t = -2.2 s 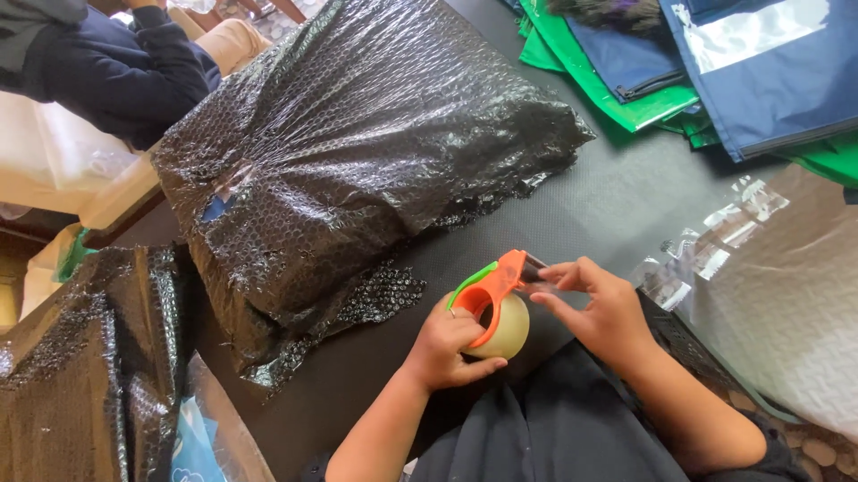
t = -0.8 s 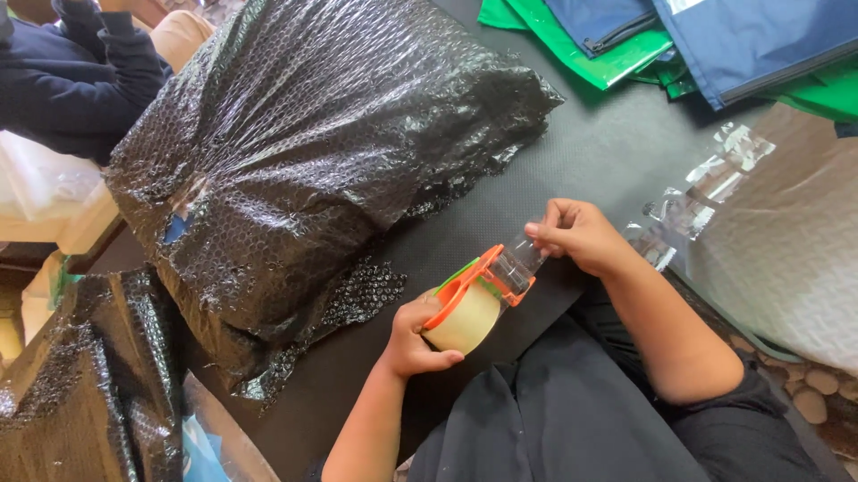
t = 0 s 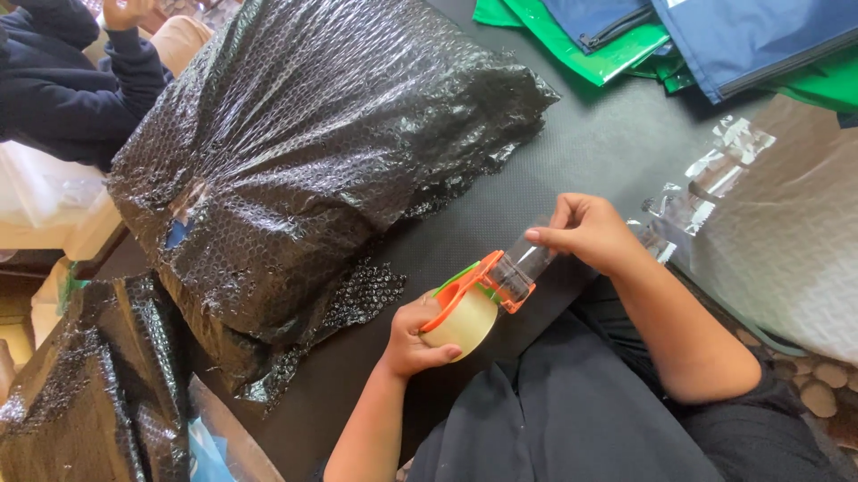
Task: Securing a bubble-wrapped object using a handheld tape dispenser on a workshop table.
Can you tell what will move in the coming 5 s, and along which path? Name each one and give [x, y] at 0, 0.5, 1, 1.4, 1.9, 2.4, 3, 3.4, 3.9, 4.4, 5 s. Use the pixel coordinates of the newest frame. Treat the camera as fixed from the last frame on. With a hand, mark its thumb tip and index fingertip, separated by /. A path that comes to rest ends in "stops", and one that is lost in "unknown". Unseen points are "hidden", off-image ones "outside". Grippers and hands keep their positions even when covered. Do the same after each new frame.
orange tape dispenser with roll: [469, 308] [469, 305] [464, 307] [472, 304] [474, 304] [474, 299] [475, 299] [475, 311] [472, 322] [472, 330] [494, 388]
clear tape strip: [530, 252] [520, 262] [571, 262] [633, 295] [614, 281] [614, 275] [613, 267] stops
clear tape strip: hidden hidden hidden hidden hidden hidden hidden hidden [556, 275] [544, 274] [549, 341]
left hand: [462, 353]/[446, 339] [460, 342]/[444, 338] [459, 338]/[446, 334] [461, 342]/[448, 335] [462, 346]/[450, 337] [480, 350]/[465, 336] [488, 355]/[466, 339] [484, 370]/[460, 346] [466, 377]/[451, 355] [453, 388]/[442, 365] [478, 455]/[450, 430]
right hand: [528, 237]/[555, 237] [517, 262]/[536, 262] [571, 248]/[586, 243] [624, 286]/[631, 272] [592, 271]/[612, 260] [537, 258]/[547, 236] [510, 283]/[522, 290] [514, 299]/[529, 302] [569, 260]/[590, 257] [545, 254]/[570, 255] [527, 326]/[546, 320]

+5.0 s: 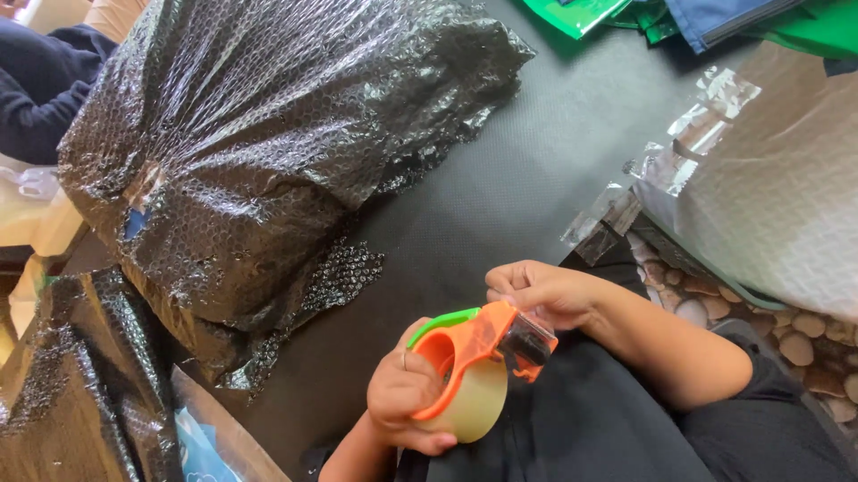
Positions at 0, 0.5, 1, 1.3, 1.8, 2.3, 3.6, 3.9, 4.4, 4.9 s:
orange tape dispenser with roll: [465, 371] [462, 394] [462, 391] [436, 429] [250, 427] [198, 463] [200, 456] stops
black bubble-wrapped package: [287, 154] [287, 154] [287, 154] [287, 154] [287, 154] [287, 154] [273, 129] [272, 125] [283, 131] [276, 136]
clear tape strip: [526, 316] [506, 300] [508, 311] [505, 317] [558, 265] [550, 271] [535, 248] stops
left hand: [453, 438]/[425, 413] [459, 455]/[428, 434] [471, 449]/[444, 434] outside/[398, 475] [268, 462]/[261, 481] [229, 439]/[221, 464] [350, 224]/[342, 204] [358, 227]/[341, 206] [362, 223]/[340, 206] [341, 221]/[344, 232]
right hand: [503, 302]/[523, 295] [493, 307]/[529, 295] [484, 304]/[523, 298] [493, 300]/[528, 293] [555, 259]/[555, 255] [548, 259]/[541, 238] [382, 169]/[385, 173] [378, 193]/[384, 195] [387, 186]/[392, 187] [391, 193]/[393, 195]

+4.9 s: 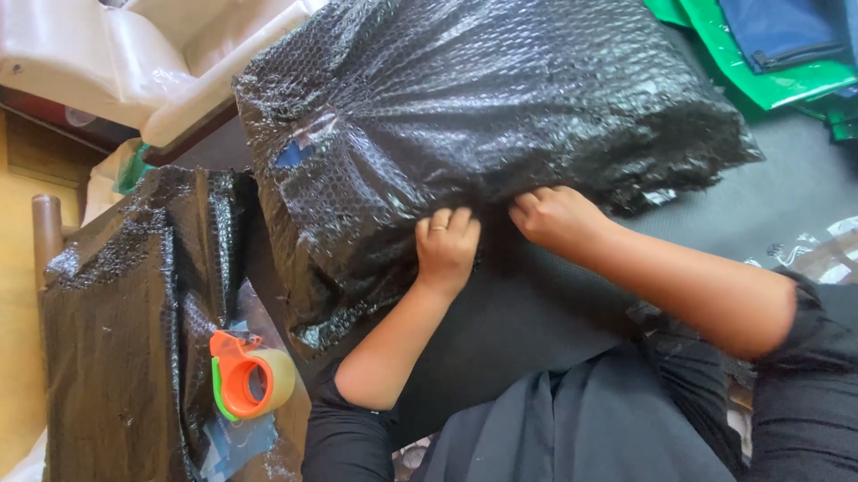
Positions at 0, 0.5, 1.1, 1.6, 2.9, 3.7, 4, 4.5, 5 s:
black bubble-wrapped package: [466, 123] [474, 125] [487, 130] [480, 136] [474, 130] [474, 129] [477, 128] [481, 125] [482, 120]
clear tape strip: outside outside outside outside [501, 214] [492, 197] [494, 177] [497, 161] [499, 156]
left hand: [476, 221]/[473, 231] [480, 212]/[479, 227] [481, 206]/[480, 219] [483, 213]/[482, 215] [478, 206]/[476, 216] [495, 221]/[474, 226] [489, 209]/[475, 221] stops
right hand: [531, 214]/[532, 217] [521, 207]/[510, 203] [529, 208]/[541, 208] outside [508, 226]/[514, 227] [497, 192]/[509, 206] [490, 186]/[503, 181] [500, 206]/[498, 167] [524, 210]/[497, 170]

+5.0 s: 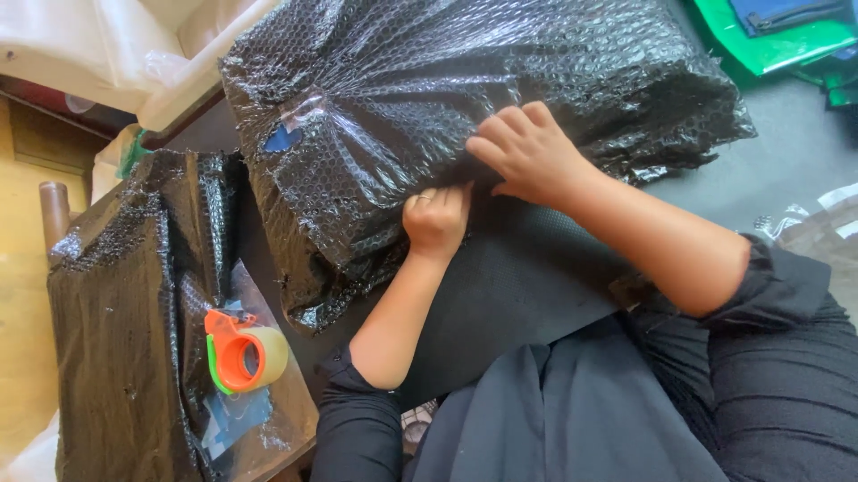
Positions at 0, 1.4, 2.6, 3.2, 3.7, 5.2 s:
black bubble-wrapped package: [459, 94] [474, 111] [457, 115] stops
left hand: [469, 183]/[457, 205] [328, 325]/[326, 322] [403, 293]/[399, 277] [393, 303]/[393, 293] [409, 301]/[388, 296] [381, 279]/[378, 267]
right hand: [507, 186]/[477, 145] [494, 233]/[481, 214] [444, 283]/[447, 282] [418, 242]/[417, 239] [422, 236]/[422, 236] [455, 230]/[444, 225]

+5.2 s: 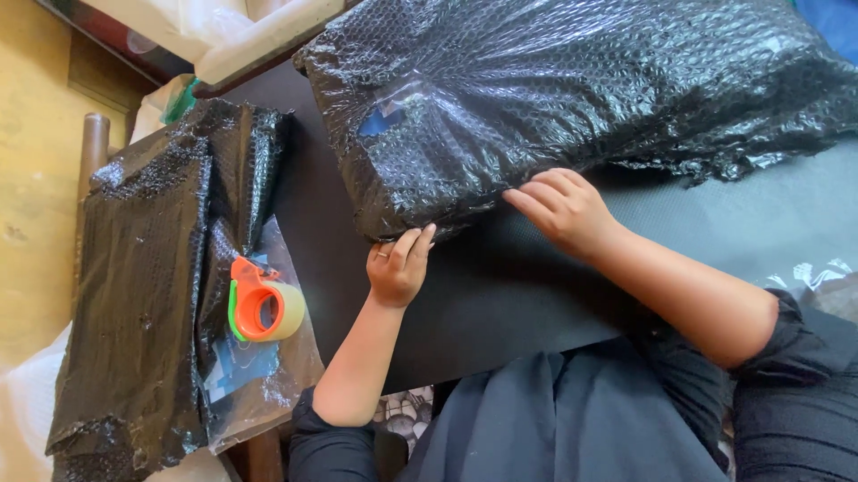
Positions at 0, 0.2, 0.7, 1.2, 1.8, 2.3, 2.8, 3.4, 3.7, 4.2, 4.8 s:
black bubble-wrapped package: [547, 83] [546, 83] [553, 83] [559, 83] [572, 85] [570, 92] [543, 90] [519, 91] [517, 91] [520, 88] [531, 88]
clear tape strip: hidden hidden hidden hidden outside outside [774, 258] [423, 216] [426, 218] [424, 210] hidden
left hand: [432, 240]/[432, 228] [433, 239]/[433, 228] [432, 241]/[433, 232] [423, 233]/[421, 227] [437, 228]/[437, 225] [446, 233]/[439, 221] [426, 234]/[428, 226] [416, 233]/[411, 234] [415, 231]/[413, 232] [423, 235]/[414, 231] [436, 237]/[419, 221]
right hand: [519, 201]/[508, 194] [524, 220]/[517, 222] [514, 185]/[522, 187] [525, 201]/[536, 132] outside outside [739, 258]/[752, 258] [425, 212]/[442, 211] [440, 235]/[438, 225] [429, 230]/[429, 217] [584, 172]/[583, 173]

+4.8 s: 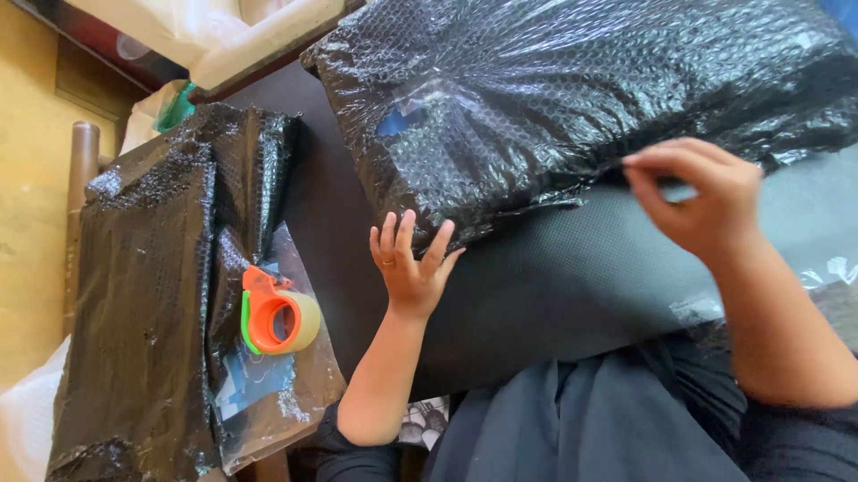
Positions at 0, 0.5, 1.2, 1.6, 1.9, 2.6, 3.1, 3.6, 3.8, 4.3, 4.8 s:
black bubble-wrapped package: [563, 83] [579, 88] [578, 94] [546, 93] [563, 93] [580, 85] [572, 74] [590, 73] [587, 72] [591, 74] [592, 77]
left hand: [461, 239]/[447, 222] [423, 232]/[415, 207] [398, 232]/[399, 206] [400, 231]/[377, 201] [595, 283]/[620, 257] [702, 260]/[709, 194] [703, 218]/[723, 207] [721, 202]/[726, 198] [724, 184]/[732, 181] [754, 211]/[762, 177] [745, 251]/[760, 187]
right hand: [629, 168]/[628, 169] [534, 253]/[515, 211] [571, 225]/[568, 215] [853, 214]/outside [780, 224]/[805, 208] [787, 233]/[751, 199] [716, 244]/[702, 197] [767, 224]/[786, 186] [716, 224]/[756, 186] [741, 172]/[756, 178] [750, 169]/[786, 186]

